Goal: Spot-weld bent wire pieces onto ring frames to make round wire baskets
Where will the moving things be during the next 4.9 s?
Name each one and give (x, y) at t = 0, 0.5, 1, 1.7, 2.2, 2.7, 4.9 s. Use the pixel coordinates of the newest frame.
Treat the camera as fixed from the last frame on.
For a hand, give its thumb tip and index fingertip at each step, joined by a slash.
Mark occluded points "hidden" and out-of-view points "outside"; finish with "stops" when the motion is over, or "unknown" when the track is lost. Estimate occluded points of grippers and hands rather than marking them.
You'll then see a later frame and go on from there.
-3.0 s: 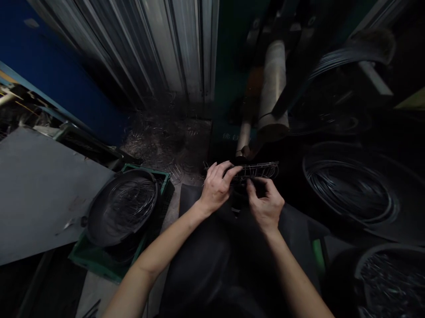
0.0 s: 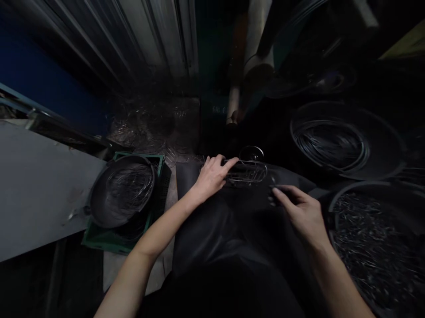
round wire basket: (236, 172) (228, 147) (232, 137) (233, 131) (232, 129) (233, 128) (240, 172)
left hand: (222, 175)/(237, 157) (215, 156)/(229, 141) (217, 148)/(230, 131) (220, 139)/(231, 124) (219, 138)/(230, 122) (219, 139)/(230, 119) (229, 179)/(229, 157)
right hand: (272, 190)/(271, 189) (237, 152)/(240, 154) (237, 144)/(239, 145) (238, 138)/(240, 138) (236, 137)/(238, 138) (237, 139)/(237, 138) (391, 210)/(395, 211)

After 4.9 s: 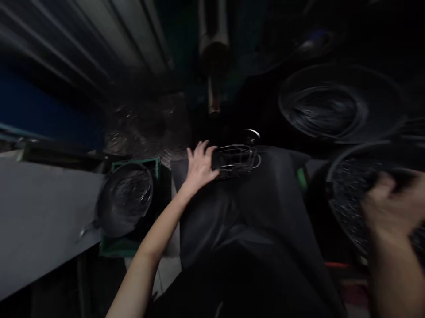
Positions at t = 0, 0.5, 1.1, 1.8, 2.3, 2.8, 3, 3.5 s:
round wire basket: (228, 161) (229, 160) (221, 145) (210, 136) (210, 126) (211, 120) stops
left hand: (219, 170)/(215, 148) (214, 167)/(212, 149) (214, 153)/(214, 136) (207, 143)/(207, 130) (206, 136)/(206, 123) (206, 130)/(207, 117) (206, 128)/(206, 115) (206, 127)/(206, 112)
right hand: (383, 170)/(389, 169) (287, 180)/(282, 181) (231, 148)/(233, 150) (215, 138)/(219, 141) (215, 132)/(218, 133) (215, 127)/(218, 128) stops

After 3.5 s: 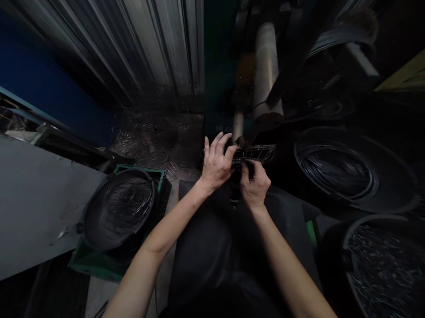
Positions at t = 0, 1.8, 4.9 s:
round wire basket: (240, 155) (200, 223) (314, 169)
left hand: (233, 160)/(237, 148) (155, 230)/(153, 211) (238, 135)/(223, 134)
right hand: (245, 163)/(243, 162) (225, 211)/(228, 207) unknown

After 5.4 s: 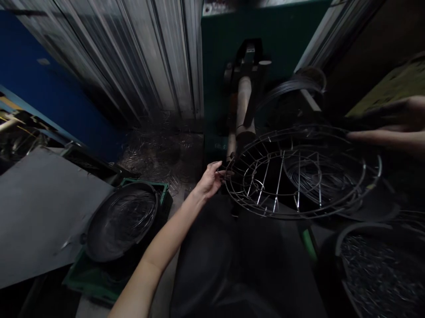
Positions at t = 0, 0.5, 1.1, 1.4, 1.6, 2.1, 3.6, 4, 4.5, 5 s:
round wire basket: (296, 174) (263, 224) (204, 161) (215, 147) (218, 145) (216, 150) (216, 160) (215, 158) (212, 155) (211, 151)
left hand: (223, 161)/(219, 163) (204, 189)/(199, 187) (180, 131)/(168, 125) (198, 107)/(185, 107) (196, 111)/(182, 109) (192, 123)/(176, 124) (180, 164)/(167, 163) (176, 160)/(166, 161) (179, 162)/(167, 160) (203, 119)/(184, 113)

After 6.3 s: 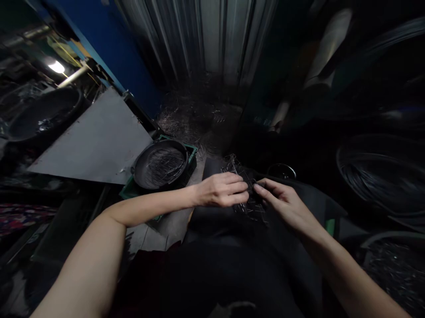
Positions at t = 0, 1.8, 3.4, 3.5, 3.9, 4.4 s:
large wire ring: hidden hidden hidden (283, 205) (256, 195) (253, 192)
left hand: (242, 196)/(244, 197) (209, 77)/(209, 60) (223, 160)/(233, 157) (225, 158)/(234, 157) (226, 171)/(231, 165) (223, 171)/(228, 168)

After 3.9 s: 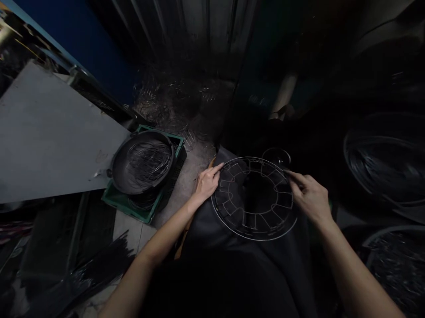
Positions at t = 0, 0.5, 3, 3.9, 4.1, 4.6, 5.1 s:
spoked wire basket frame: (252, 195) (250, 195) (274, 203) (255, 197) stops
large wire ring: (254, 199) (250, 195) (274, 203) (256, 196) stops
left hand: (218, 171)/(224, 164) (215, 172)/(220, 166) (284, 172)/(284, 166) (234, 171)/(238, 162) stops
right hand: (290, 179)/(283, 172) (293, 186)/(288, 180) (329, 211)/(325, 189) (291, 209)/(299, 196) (288, 211)/(297, 203) (286, 214)/(289, 209) (282, 211)/(284, 206)

